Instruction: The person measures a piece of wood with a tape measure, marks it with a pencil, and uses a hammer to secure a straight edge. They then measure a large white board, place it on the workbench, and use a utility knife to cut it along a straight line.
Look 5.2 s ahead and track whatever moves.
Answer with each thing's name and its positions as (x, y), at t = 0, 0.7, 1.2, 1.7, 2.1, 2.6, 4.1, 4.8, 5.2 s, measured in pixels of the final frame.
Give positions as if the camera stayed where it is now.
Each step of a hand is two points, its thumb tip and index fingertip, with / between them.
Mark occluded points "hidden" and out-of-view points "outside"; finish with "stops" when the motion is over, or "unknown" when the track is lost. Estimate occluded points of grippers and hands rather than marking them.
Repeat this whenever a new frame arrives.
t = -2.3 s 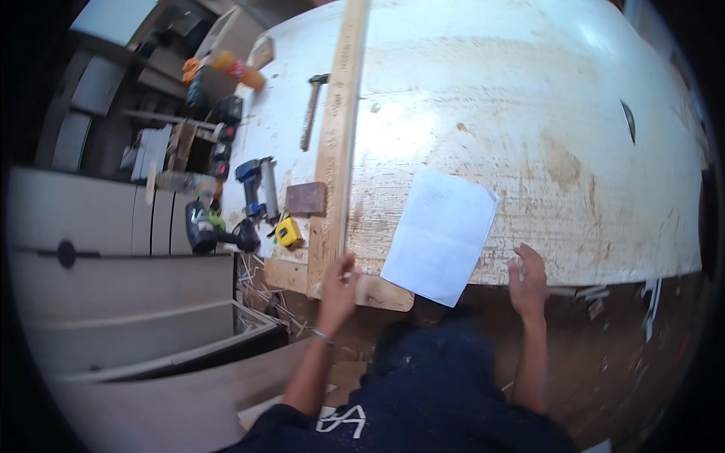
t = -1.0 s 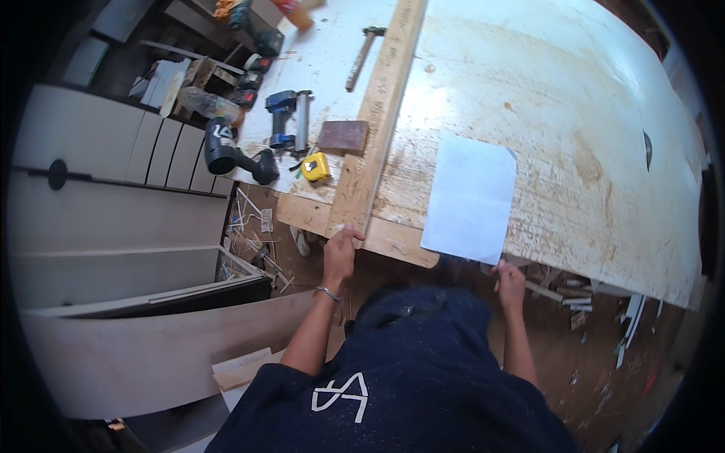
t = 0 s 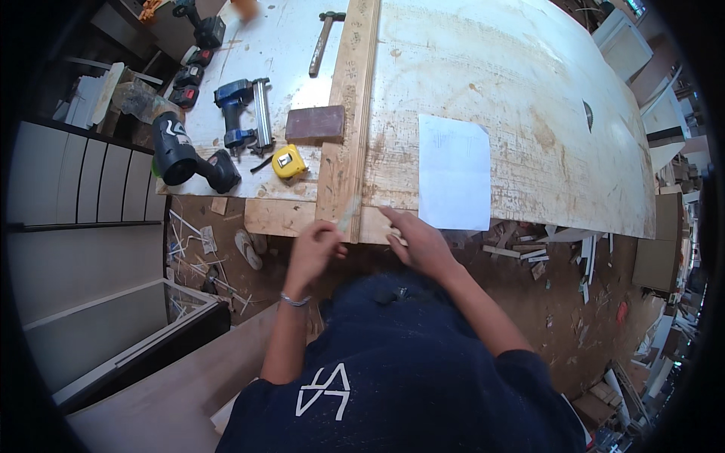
green pen: (349, 213) (347, 204) (328, 197) (320, 207) (321, 206) (324, 201) (516, 212) stops
left hand: (340, 232)/(338, 231) (317, 227)/(300, 228) (283, 226)/(262, 230) (271, 220)/(270, 222) (271, 218)/(271, 221) (270, 219)/(270, 220) (413, 211)/(393, 178) (414, 205)/(389, 174) (417, 206)/(391, 174)
right hand: (392, 237)/(389, 215) (333, 204)/(327, 196) (312, 206)/(309, 201) (306, 213)/(305, 212) (308, 214)/(307, 211) (310, 209)/(309, 207) (512, 205)/(521, 195) (510, 197)/(518, 195) (511, 197)/(519, 195)

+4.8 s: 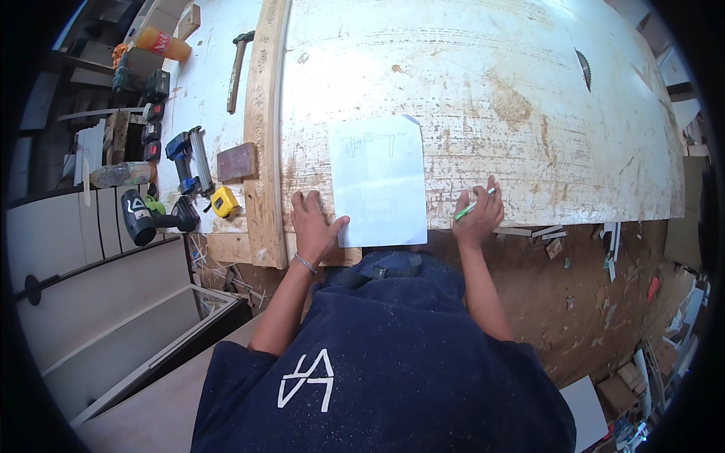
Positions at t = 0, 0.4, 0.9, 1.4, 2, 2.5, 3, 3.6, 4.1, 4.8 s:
printed paper sheet: (378, 181) (378, 181) (378, 181) (378, 181) (378, 181) (378, 181) (378, 181) (380, 177) (373, 155) (370, 217)
left hand: (344, 219)/(312, 193) (346, 220)/(315, 193) (346, 220)/(315, 193) (345, 219)/(315, 193) (346, 219)/(315, 192) (346, 218)/(315, 192) (340, 218)/(314, 191) (393, 242)/(401, 209) (352, 216)/(354, 198) (318, 211)/(318, 198)

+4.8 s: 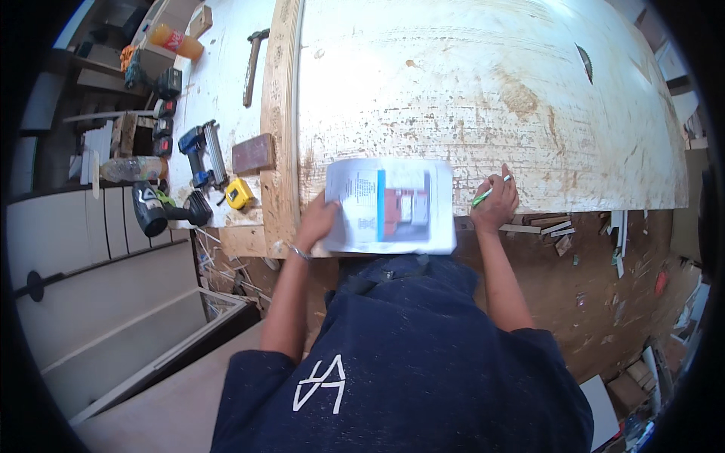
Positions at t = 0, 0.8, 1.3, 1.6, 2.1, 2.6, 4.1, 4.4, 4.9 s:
printed paper sheet: (389, 206) (373, 180) (360, 215) (360, 215) (360, 215) hidden hidden hidden hidden
green pen: (485, 195) (482, 173) (346, 166) (345, 158) hidden hidden hidden hidden hidden
yellow tape measure: (238, 194) (238, 194) (245, 188) (253, 181) (332, 332) (398, 422) outside outside outside
left hand: (336, 202)/(334, 190) (350, 185)/(342, 169) (264, 188)/(241, 180) (249, 180)/(245, 179) (380, 349)/(374, 349) (410, 433)/(407, 420) outside outside (589, 449)/(597, 438)
right hand: (486, 182)/(492, 178) (468, 158)/(473, 147) (352, 166)/(340, 162) (342, 146)/(323, 138) (235, 167)/(228, 153) (399, 422)/(391, 415) outside outside outside

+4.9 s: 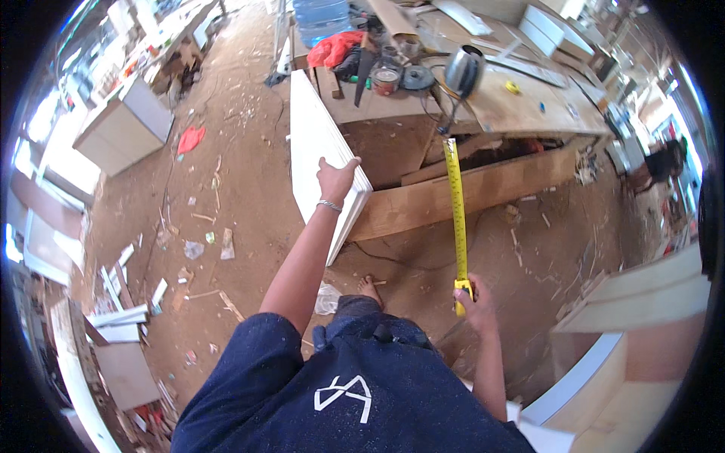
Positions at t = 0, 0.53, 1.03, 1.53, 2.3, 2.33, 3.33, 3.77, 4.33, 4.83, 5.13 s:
yellow tape measure: (463, 294) (416, 176) (390, 149) (380, 139) (379, 142) (380, 141) (384, 138) (386, 139) (388, 139) (396, 138) (432, 138)
stack of white boards: (323, 156) (319, 165) (300, 165) (281, 164) (273, 165) (273, 164) (270, 160) (268, 156) (265, 153) (270, 148) (304, 134)
left hand: (357, 162)/(319, 161) (356, 168)/(323, 159) (324, 182)/(292, 170) (292, 192)/(265, 182) (286, 195)/(240, 185) (285, 195)/(240, 185) (285, 197)/(258, 185) (286, 196)/(259, 182) (288, 194)/(262, 181) (296, 192)/(266, 183) (337, 179)/(307, 163)
right hand: (453, 295)/(461, 281) (409, 180)/(412, 168) (384, 154)/(381, 142) (380, 149)/(371, 135) (381, 153)/(369, 138) (382, 152)/(370, 138) (387, 149)/(370, 130) (390, 150)/(374, 131) (392, 151)/(377, 132) (393, 149)/(387, 129) (424, 143)/(428, 126)

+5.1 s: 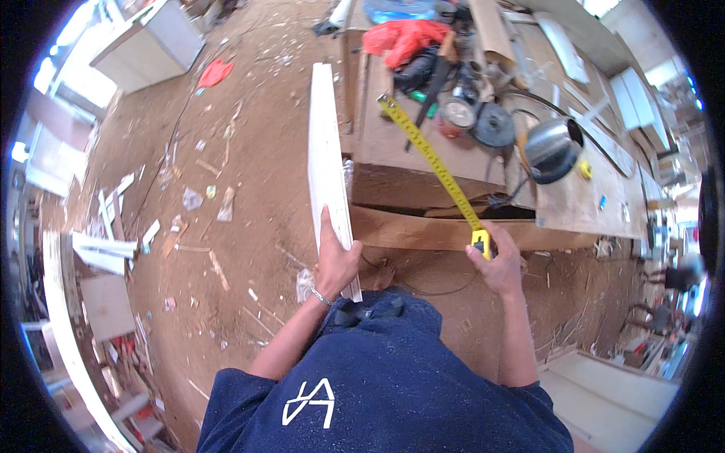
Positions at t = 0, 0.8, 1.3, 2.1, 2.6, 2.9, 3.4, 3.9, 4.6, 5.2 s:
printed paper sheet: hidden hidden hidden hidden hidden hidden (131, 424) (122, 417) (127, 443) (127, 443)
yellow tape measure: (481, 245) (456, 268) (223, 367) (145, 412) (152, 443) (159, 449) outside outside stops
stack of white boards: (327, 164) (334, 182) (228, 317) hidden hidden hidden hidden hidden hidden hidden
left hand: (353, 242)/(322, 207) (379, 234)/(340, 205) (187, 366)/(181, 346) (168, 425)/(171, 413) (153, 445)/(151, 436) outside/(160, 446) outside outside outside (132, 452)/outside
right hand: (469, 249)/(484, 225) (444, 273)/(454, 243) (234, 368)/(226, 347) (155, 413)/(151, 410) (139, 438)/(139, 440) (115, 423)/(114, 421) (118, 424)/(121, 419) (118, 422)/(118, 420) (122, 441)/(120, 438) (129, 448)/(128, 447)

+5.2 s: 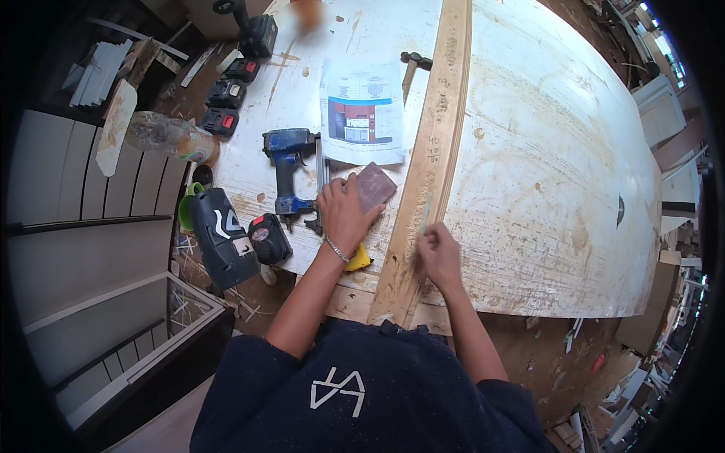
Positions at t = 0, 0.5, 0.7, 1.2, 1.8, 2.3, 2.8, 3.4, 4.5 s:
green pen: (425, 215) (391, 215) stops
wooden T-shaped straight edge: (433, 153) (433, 153) (433, 153) (429, 160) (491, 191) (551, 194) (576, 225) (532, 204) (506, 189)
wooden-handled hammer: (410, 76) (410, 76) (410, 76) (410, 76) (410, 76) (405, 73) (430, 73) (538, 298) (509, 280)
left hand: (378, 207)/(352, 176) (333, 166)/(319, 166) (349, 186)/(343, 191) (431, 260)/(414, 221) (477, 275)/(471, 235) (399, 87)/(393, 77) (426, 80)/(411, 71) (553, 273)/(545, 264) (517, 233)/(507, 221)
right hand: (421, 238)/(428, 237) (399, 230)/(405, 228) (470, 263)/(471, 263) (462, 317)/(459, 312) (500, 369)/(502, 368) (513, 371)/(522, 368) (517, 378)/(529, 357) (545, 280)/(534, 275) (520, 256)/(512, 257)

